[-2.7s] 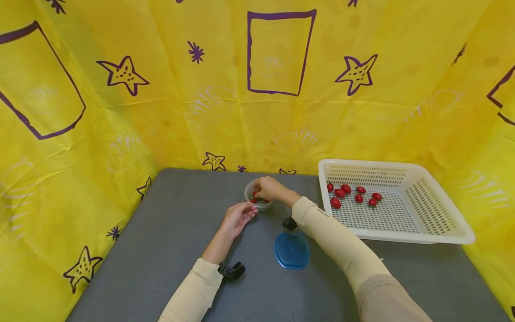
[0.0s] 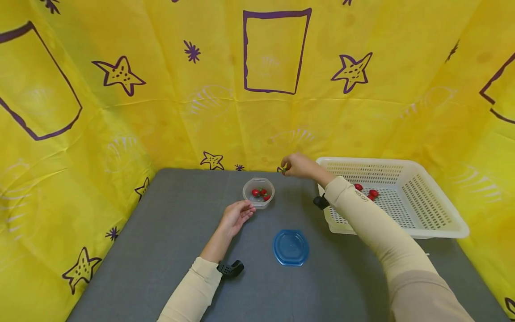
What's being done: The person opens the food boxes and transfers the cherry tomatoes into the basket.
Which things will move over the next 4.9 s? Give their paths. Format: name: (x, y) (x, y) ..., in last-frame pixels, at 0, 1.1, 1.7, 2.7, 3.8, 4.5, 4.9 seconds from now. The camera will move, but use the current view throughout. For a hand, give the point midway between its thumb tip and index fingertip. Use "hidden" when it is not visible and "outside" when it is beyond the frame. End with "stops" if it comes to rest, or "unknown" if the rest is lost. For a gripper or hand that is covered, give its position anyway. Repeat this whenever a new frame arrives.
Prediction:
red cherry tomato: (285, 167) (333, 175) (346, 193) (344, 200) stops
right hand: (280, 172) (330, 176) (343, 191) (345, 197) (296, 165) (265, 174) (257, 181)

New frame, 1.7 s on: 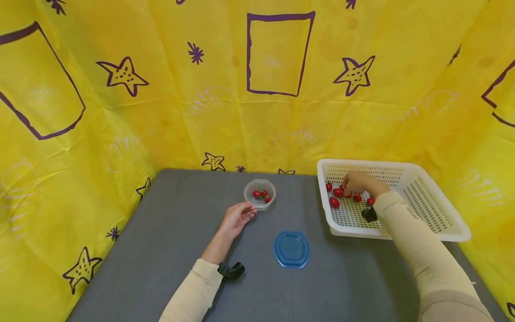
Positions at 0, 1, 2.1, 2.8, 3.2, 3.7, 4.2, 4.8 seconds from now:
right hand: (344, 193) (346, 199) (297, 166) (266, 175) (258, 182) (250, 192) (252, 197) (252, 197)

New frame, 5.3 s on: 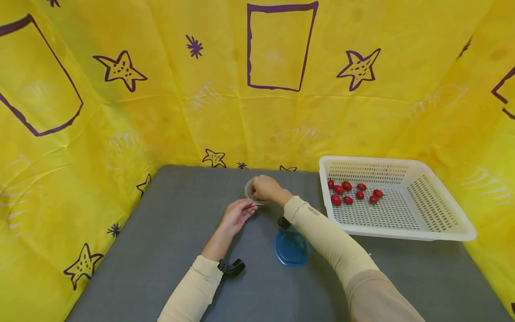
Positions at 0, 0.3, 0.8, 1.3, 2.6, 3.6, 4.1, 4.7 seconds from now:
red cherry tomato: (254, 191) (254, 189) (260, 182) (271, 177) (315, 163) (354, 177) (367, 187) (370, 190)
right hand: (251, 194) (249, 193) (254, 187) (266, 181) (311, 164) (351, 179) (364, 187) (370, 193)

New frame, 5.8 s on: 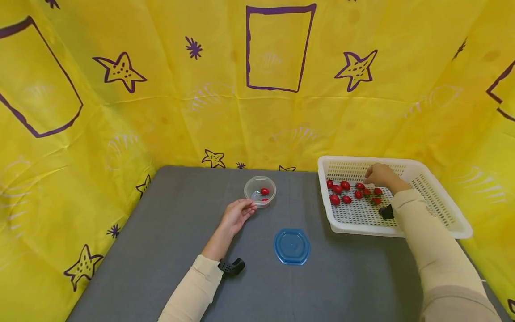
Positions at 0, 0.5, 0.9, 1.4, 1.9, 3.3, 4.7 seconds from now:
right hand: (365, 182) (348, 163) (318, 159) (285, 164) (266, 173) (258, 192) (253, 194)

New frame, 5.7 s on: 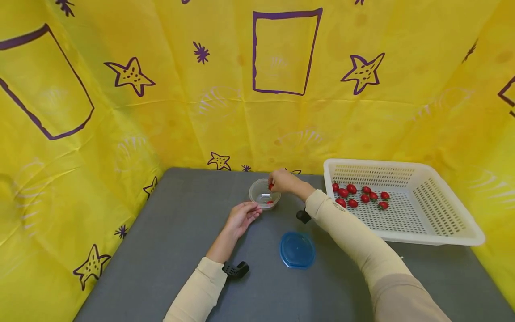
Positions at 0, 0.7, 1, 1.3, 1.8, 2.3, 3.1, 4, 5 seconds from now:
red cherry tomato: (271, 185) (288, 171) (295, 168) (301, 167) (321, 171) (340, 178) (360, 199) (364, 209) (364, 209)
right hand: (269, 190) (283, 176) (290, 173) (298, 172) (318, 173) (338, 181) (361, 202) (363, 211) (359, 195)

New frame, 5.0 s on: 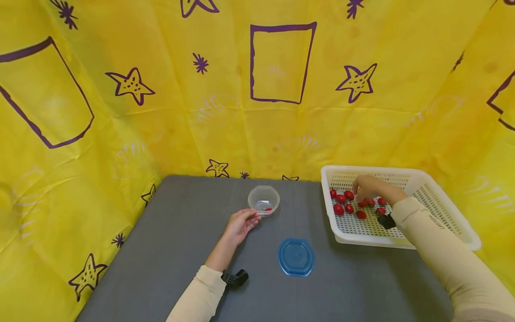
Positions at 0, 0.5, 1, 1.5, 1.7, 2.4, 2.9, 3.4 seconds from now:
right hand: (355, 200) (341, 184) (316, 178) (297, 180) (288, 181) (267, 194) (261, 203) (261, 208)

